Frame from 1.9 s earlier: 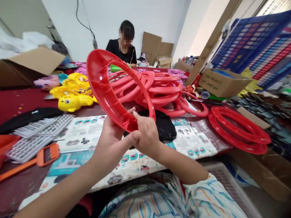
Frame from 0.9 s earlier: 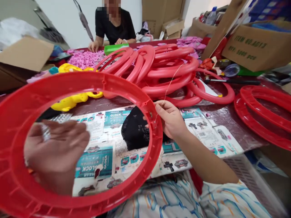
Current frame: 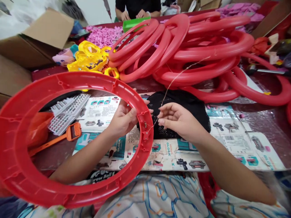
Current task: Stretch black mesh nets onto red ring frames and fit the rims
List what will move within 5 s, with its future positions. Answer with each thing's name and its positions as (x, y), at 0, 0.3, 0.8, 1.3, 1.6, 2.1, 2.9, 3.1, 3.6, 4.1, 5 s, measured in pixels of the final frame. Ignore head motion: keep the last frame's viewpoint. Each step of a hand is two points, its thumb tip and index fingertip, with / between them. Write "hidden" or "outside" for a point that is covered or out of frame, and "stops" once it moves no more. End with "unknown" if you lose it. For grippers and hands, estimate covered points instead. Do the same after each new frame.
red plastic ring frame: (76, 139) (78, 140) (77, 133) (88, 133) (93, 135) (103, 132) (100, 130) (99, 129) (104, 127) (100, 128) (104, 130)
thin copper light wire: (175, 78) (178, 87) (187, 93) (183, 87) (173, 83) (169, 86) (164, 89) (169, 91) (173, 94) (172, 94) (170, 96)
left hand: (139, 106)/(136, 86) (140, 109)/(137, 99) (148, 112)/(145, 109) (150, 116)/(149, 113) (153, 121)/(152, 116) (154, 127)/(154, 119) (158, 140)/(155, 123) (156, 140)/(155, 121) (154, 143)/(158, 124) (152, 144)/(152, 124) (152, 155)/(153, 136)
right hand: (156, 120)/(160, 112) (154, 124)/(156, 124) (153, 128)/(150, 133) (147, 129)/(147, 131) (149, 133)/(150, 135) (152, 131)/(151, 135) (149, 131)/(149, 133) (148, 132)/(147, 134) (149, 135)/(149, 137) (148, 131)/(148, 133) (151, 131)/(150, 133)

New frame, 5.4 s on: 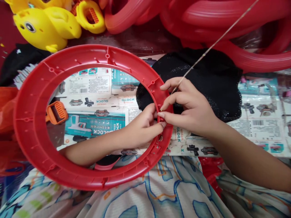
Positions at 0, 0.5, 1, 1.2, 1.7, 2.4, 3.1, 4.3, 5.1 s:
red plastic ring frame: (93, 117) (88, 116) (93, 116) (92, 119) (88, 122) (88, 121) (94, 113) (117, 119) (108, 123)
thin copper light wire: (207, 52) (204, 48) (212, 48) (210, 51) (205, 53) (213, 50) (216, 69) (200, 72) (192, 65)
left hand: (168, 123)/(164, 112) (164, 136)/(167, 119) (174, 138)/(170, 130) (172, 130)/(168, 125) (167, 127)/(167, 116) (168, 132)/(168, 116) (162, 128)/(160, 128) (167, 119)/(158, 99) (169, 131)/(163, 110)
right hand: (161, 111)/(162, 111) (161, 115)/(158, 107) (160, 112)/(162, 113) (159, 110)/(160, 111) (157, 111)/(158, 112) (158, 112)/(162, 109) (156, 114)/(164, 113) (157, 110)/(160, 110) (155, 114)/(159, 113)

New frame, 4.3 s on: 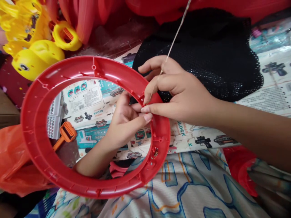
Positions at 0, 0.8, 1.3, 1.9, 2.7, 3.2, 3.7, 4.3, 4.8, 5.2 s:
red plastic ring frame: (95, 127) (90, 133) (84, 136) (86, 139) (79, 140) (83, 138) (87, 144) (95, 147) (85, 144) (81, 143)
thin copper light wire: (174, 42) (160, 37) (165, 21) (188, 21) (187, 23) (180, 28) (184, 16) (163, 10) (173, 5) (172, 15)
left hand: (156, 113)/(142, 93) (162, 127)/(149, 104) (157, 110)/(148, 93) (156, 116)/(147, 100) (157, 119)/(158, 99) (172, 123)/(163, 101) (166, 111)/(153, 86) (163, 110)/(157, 97) (162, 125)/(165, 107) (166, 130)/(162, 119)
right hand: (142, 106)/(145, 106) (141, 111)/(145, 109) (145, 109)/(145, 103) (141, 103)/(144, 100) (147, 111)/(148, 111) (142, 105)/(144, 101) (143, 108)/(145, 102) (142, 103)/(142, 97) (146, 115)/(148, 112) (143, 115)/(147, 112)

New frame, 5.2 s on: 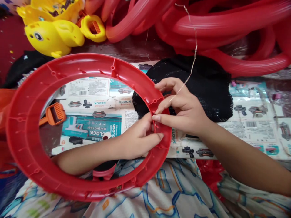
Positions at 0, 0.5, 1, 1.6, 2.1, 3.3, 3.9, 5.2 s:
red plastic ring frame: (89, 127) (86, 130) (85, 130) (86, 123) (87, 119) (86, 123) (92, 124) (89, 124)
thin copper light wire: (194, 61) (192, 61) (186, 63) (194, 77) (201, 107) (203, 75) (191, 68) (186, 63)
left hand: (165, 134)/(162, 124) (161, 130)/(159, 115) (161, 133)/(163, 119) (163, 132)/(161, 121) (162, 132)/(161, 119) (164, 133)/(162, 120) (176, 137)/(168, 131) (166, 136)/(163, 132)
right hand: (151, 117)/(154, 115) (151, 114)/(153, 113) (153, 123)/(151, 119) (153, 125)/(155, 123) (157, 123)/(155, 124) (156, 122)/(154, 118) (153, 115)/(156, 110) (156, 113)/(156, 112)

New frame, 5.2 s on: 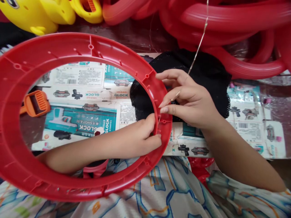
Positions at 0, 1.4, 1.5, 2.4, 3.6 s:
red plastic ring frame: (80, 117) (80, 126) (80, 126) (86, 121) (84, 126)
thin copper light wire: (196, 54) (190, 41) (184, 41) (177, 41) (169, 55)
left hand: (164, 134)/(161, 129) (167, 126)/(167, 110) (166, 130)/(167, 115) (174, 119)/(170, 123) (164, 138)/(164, 141)
right hand: (157, 110)/(157, 108) (156, 102)/(159, 98) (156, 104)/(159, 99) (157, 100)/(159, 98) (154, 107)/(156, 105)

